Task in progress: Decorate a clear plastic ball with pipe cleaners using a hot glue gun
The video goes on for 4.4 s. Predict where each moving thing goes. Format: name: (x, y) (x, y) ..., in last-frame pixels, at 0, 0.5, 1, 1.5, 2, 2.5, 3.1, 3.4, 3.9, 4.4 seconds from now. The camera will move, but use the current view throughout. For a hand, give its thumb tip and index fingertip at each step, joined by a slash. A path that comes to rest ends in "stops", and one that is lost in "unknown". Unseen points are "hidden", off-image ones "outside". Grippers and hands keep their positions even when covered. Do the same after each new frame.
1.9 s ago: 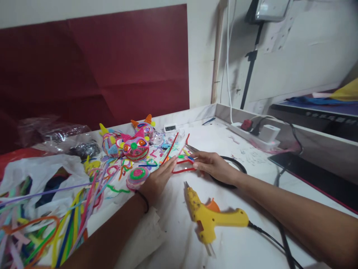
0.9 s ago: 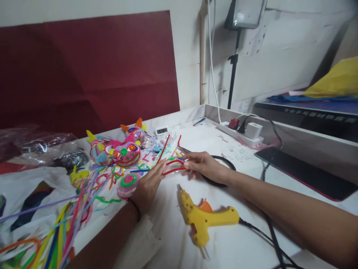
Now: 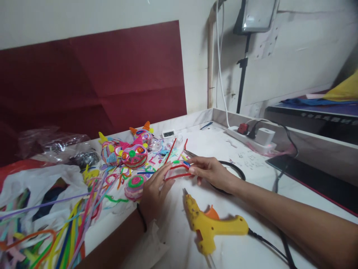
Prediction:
clear plastic ball with red pipe cleaner trim and blue eye: (178, 170) (179, 170) (178, 170) (178, 169) (182, 163) (189, 157) (191, 158) (190, 159) (187, 162) (186, 165)
left hand: (171, 179)/(172, 165) (172, 180)/(177, 165) (173, 178)/(176, 167) (170, 170)/(170, 161) (174, 159)/(175, 154) (183, 155)/(181, 147) (188, 154)/(183, 151) (193, 157)/(184, 154) (189, 160)/(181, 151) (186, 163)/(187, 151)
right hand: (187, 170)/(183, 165) (187, 172)/(184, 164) (187, 173)/(183, 163) (188, 172)/(183, 159) (192, 164)/(187, 152) (199, 156)/(193, 145) (200, 154)/(195, 144) (200, 155)/(195, 146) (199, 158)/(194, 148) (197, 161)/(193, 150)

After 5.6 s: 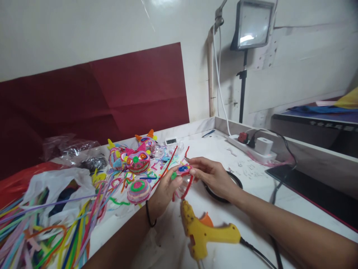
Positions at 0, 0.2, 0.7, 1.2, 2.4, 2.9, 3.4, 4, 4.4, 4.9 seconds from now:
clear plastic ball with red pipe cleaner trim and blue eye: (182, 180) (182, 181) (182, 181) (183, 184) (177, 179) (173, 179) (173, 181) (172, 179) (173, 181) (176, 184)
yellow hot glue gun: (200, 231) (200, 231) (200, 231) (200, 231) (200, 231) (200, 231) (199, 231) (236, 184) (226, 165) (224, 164)
left hand: (181, 175)/(186, 167) (182, 175)/(184, 164) (181, 179)/(183, 163) (182, 186)/(192, 175) (171, 171)/(178, 166) (167, 166)/(173, 161) (166, 168)/(174, 163) (165, 166)/(173, 164) (169, 167)/(176, 166) (169, 172)/(177, 166)
right hand: (189, 171)/(187, 164) (189, 171)/(187, 163) (189, 171)/(187, 164) (189, 171)/(186, 166) (198, 156)/(194, 161) (225, 229)/(211, 212) (216, 244)/(200, 227) (241, 188)/(221, 198) (228, 167)/(212, 182) (227, 165)/(207, 177)

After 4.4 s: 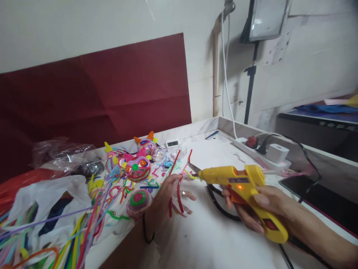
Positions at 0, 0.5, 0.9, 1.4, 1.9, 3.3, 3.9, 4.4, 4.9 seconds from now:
clear plastic ball with red pipe cleaner trim and blue eye: (180, 199) (183, 202) (184, 204) (185, 204) stops
left hand: (174, 184)/(182, 179) (175, 189)/(183, 178) (173, 190)/(182, 180) (174, 191)/(183, 181) (177, 191)/(185, 179) (178, 190)/(185, 180) (177, 189)/(186, 181) (178, 191)/(187, 181) (179, 191)/(187, 181)
right hand: (252, 194)/(227, 205) (249, 190)/(222, 199) (246, 189)/(224, 205) (246, 188)/(223, 202) (249, 189)/(228, 200) (250, 193)/(232, 201) (249, 192)/(228, 196) stops

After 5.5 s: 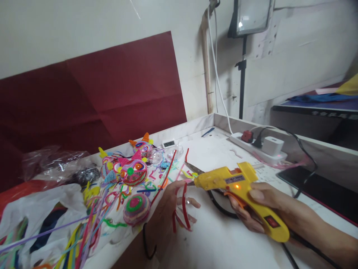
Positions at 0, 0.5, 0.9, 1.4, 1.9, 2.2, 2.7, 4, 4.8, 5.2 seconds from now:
clear plastic ball with red pipe cleaner trim and blue eye: (184, 208) (184, 208) (184, 208) (184, 208) (184, 208) (184, 208) (182, 204) (187, 203) (190, 203) (191, 204)
yellow hot glue gun: (241, 186) (241, 187) (242, 187) (243, 187) (244, 189) (247, 191) (241, 188) (215, 232) stops
left hand: (175, 194)/(183, 182) (175, 192)/(184, 183) (175, 192)/(184, 183) (175, 193)/(184, 184) (174, 191)/(183, 182) (175, 190)/(184, 183) (176, 191)/(182, 183) (186, 215)/(194, 199) (191, 218)/(198, 203) (192, 220)/(198, 205)
right hand: (248, 192)/(230, 201) (250, 193)/(235, 206) (251, 193)/(236, 209) (253, 196)/(231, 206) (254, 197)/(233, 212) (257, 198)/(235, 214) (241, 197)/(237, 204) (195, 208)/(197, 204) (199, 207)/(203, 207) (201, 208)/(203, 208)

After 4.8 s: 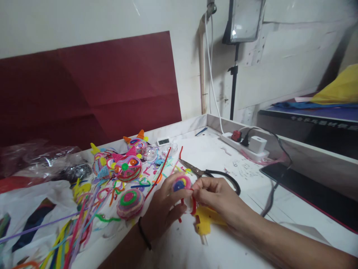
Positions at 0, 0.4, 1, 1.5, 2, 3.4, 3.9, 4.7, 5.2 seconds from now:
clear plastic ball with red pipe cleaner trim and blue eye: (184, 194) (185, 194) (186, 196) (186, 196) (186, 196) (188, 196) (188, 197) stops
left hand: (184, 208)/(191, 193) (185, 209)/(191, 196) (187, 210)/(193, 196) (188, 209)/(194, 196) (188, 211)/(194, 198) (187, 209)/(191, 200) (188, 209)/(193, 201) (190, 210)/(196, 203) (190, 209)/(196, 202)
right hand: (192, 197)/(195, 197) (193, 198)/(195, 198) (194, 198)/(197, 201) (195, 196)/(200, 202) (196, 199)/(203, 204) (199, 198)/(202, 179) (199, 197)/(201, 179) (201, 198)/(200, 179) (199, 195)/(201, 180)

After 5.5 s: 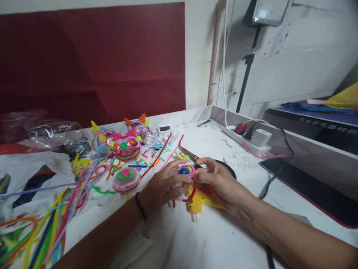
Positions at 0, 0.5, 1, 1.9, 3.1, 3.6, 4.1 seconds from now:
clear plastic ball with red pipe cleaner trim and blue eye: (185, 179) (185, 180) (186, 177) (187, 173) (187, 170) stops
left hand: (184, 189)/(191, 183) (185, 189)/(188, 172) (187, 182)/(181, 160) (186, 180)/(184, 162) (184, 177)/(185, 159) stops
right hand: (195, 180)/(198, 163) (195, 178)/(200, 162) (195, 174)/(202, 159) (198, 172)/(204, 157) (198, 168)/(204, 158) (197, 168)/(203, 159) (197, 169)/(202, 160)

